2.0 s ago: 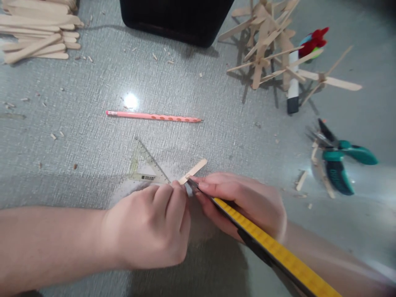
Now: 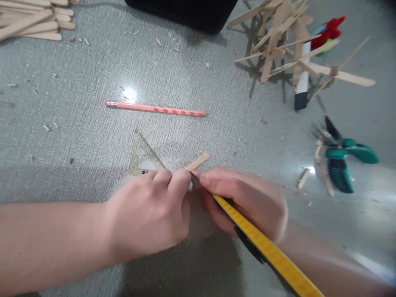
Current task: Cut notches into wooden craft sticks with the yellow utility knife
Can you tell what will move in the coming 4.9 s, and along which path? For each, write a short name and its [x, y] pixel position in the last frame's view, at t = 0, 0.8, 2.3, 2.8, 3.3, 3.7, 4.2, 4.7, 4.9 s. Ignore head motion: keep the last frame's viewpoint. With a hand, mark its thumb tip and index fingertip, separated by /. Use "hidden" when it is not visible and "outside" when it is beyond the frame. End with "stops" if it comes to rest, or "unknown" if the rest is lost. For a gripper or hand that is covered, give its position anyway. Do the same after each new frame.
yellow utility knife: [254, 235] [275, 233] [241, 236] [243, 239] [240, 237] [241, 238] [241, 238] [245, 236] [245, 234]
wooden craft stick: [189, 168] [195, 165] [184, 177] stops
left hand: [182, 196]/[179, 196] [188, 176]/[185, 168] [180, 193]/[208, 162] stops
right hand: [203, 191]/[199, 199] [215, 189]/[210, 190] [196, 194]/[190, 200] [197, 194]/[196, 210] [198, 194]/[192, 203] [198, 193]/[197, 209] [197, 192]/[191, 199] stops

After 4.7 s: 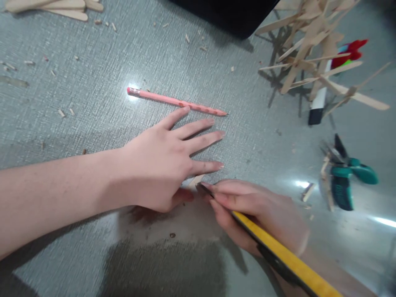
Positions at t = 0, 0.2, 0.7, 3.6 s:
yellow utility knife: [269, 246] [269, 244] [259, 248] [274, 247]
wooden craft stick: [196, 181] [195, 180] [197, 180] [205, 191]
left hand: [194, 195]/[220, 167] [193, 196]/[221, 167] [190, 194]/[221, 166] [188, 175]/[182, 191]
right hand: [214, 197]/[213, 207] [214, 196]/[211, 204] [213, 199]/[213, 218] [222, 207]/[215, 209]

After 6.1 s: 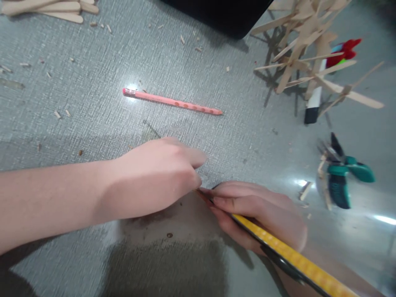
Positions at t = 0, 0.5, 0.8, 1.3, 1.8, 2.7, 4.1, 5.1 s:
yellow utility knife: [273, 247] [281, 248] [286, 249] [334, 234] [311, 260] [277, 262] [298, 289] [243, 277]
wooden craft stick: [201, 192] [204, 196] [204, 201] [209, 176] [208, 187] [204, 189] [199, 197] [200, 198]
left hand: [177, 180]/[174, 192] [190, 185]/[183, 192] [197, 188]/[185, 192] [197, 227]/[200, 200] [196, 203]/[222, 179] [192, 199]/[220, 178] [197, 183]/[191, 190] [196, 182]/[183, 195]

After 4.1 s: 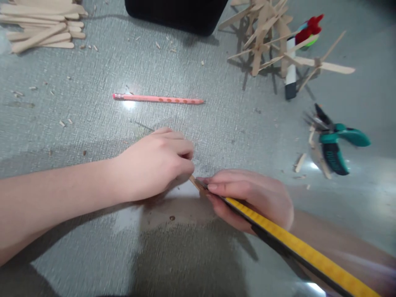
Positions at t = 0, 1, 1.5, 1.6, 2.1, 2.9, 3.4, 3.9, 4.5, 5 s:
yellow utility knife: [275, 235] [237, 240] [245, 236] [247, 234] [241, 237] [228, 171] [290, 250] stops
wooden craft stick: [194, 181] [193, 180] [194, 180] [194, 180] [194, 182] [211, 235] hidden outside [179, 272] [186, 265]
left hand: [190, 168]/[186, 176] [188, 167]/[179, 181] [185, 169]/[177, 181] [184, 170]/[177, 181] [184, 170]/[179, 182] [195, 227]/[180, 227] unknown
right hand: [211, 192]/[208, 196] [203, 193]/[212, 216] unknown

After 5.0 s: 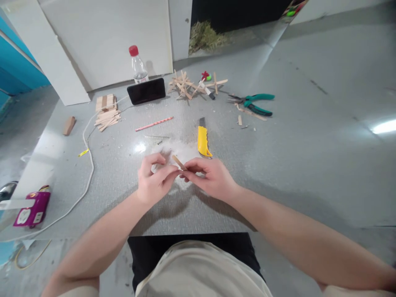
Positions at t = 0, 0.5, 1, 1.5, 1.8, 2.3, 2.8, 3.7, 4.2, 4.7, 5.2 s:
yellow utility knife: [203, 139] [203, 139] [203, 139] [203, 139] [203, 139] [203, 139] [203, 139] [199, 155] [196, 165] [193, 165] [189, 166]
wooden craft stick: [181, 166] [181, 165] [181, 164] [181, 163] [181, 162] [179, 164] [186, 169] [170, 154] [163, 153] stops
left hand: [177, 169]/[177, 169] [177, 167]/[180, 168] [177, 167]/[180, 169] [178, 166]/[179, 165] [179, 166]/[180, 166] [179, 164]/[177, 161] [183, 171]/[183, 169] [166, 161]/[176, 161] [163, 158]/[168, 158] [163, 161]/[168, 156] [163, 161]/[165, 159]
right hand: [184, 174]/[181, 175] [181, 174]/[177, 174] [183, 174]/[178, 172] [180, 174]/[179, 172] [180, 172]/[180, 170] [180, 173]/[183, 169] [195, 162]/[192, 161] unknown

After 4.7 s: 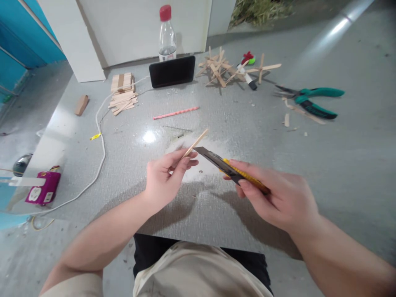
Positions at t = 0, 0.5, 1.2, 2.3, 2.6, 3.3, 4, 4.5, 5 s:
yellow utility knife: [233, 170] [227, 171] [224, 177] [226, 173] [226, 172] [225, 180] [230, 191] [232, 188] [238, 181]
wooden craft stick: [191, 148] [190, 149] [192, 145] [189, 145] [192, 145] [196, 150] [196, 178] [200, 183] [191, 160]
left hand: [190, 159]/[194, 152] [189, 158]/[191, 156] [183, 156]/[189, 151] [187, 153]/[188, 148] [188, 155]/[190, 150] [183, 160]/[194, 158] [178, 183]/[180, 202] [177, 190]/[177, 206] [186, 166]/[190, 163]
right hand: [239, 181]/[226, 161] [234, 182]/[220, 162] [233, 182]/[218, 165] [234, 182]/[221, 163] [233, 183]/[222, 165] [236, 187]/[220, 170] [244, 197]/[228, 185] [235, 191]/[223, 179] [234, 190]/[222, 174]

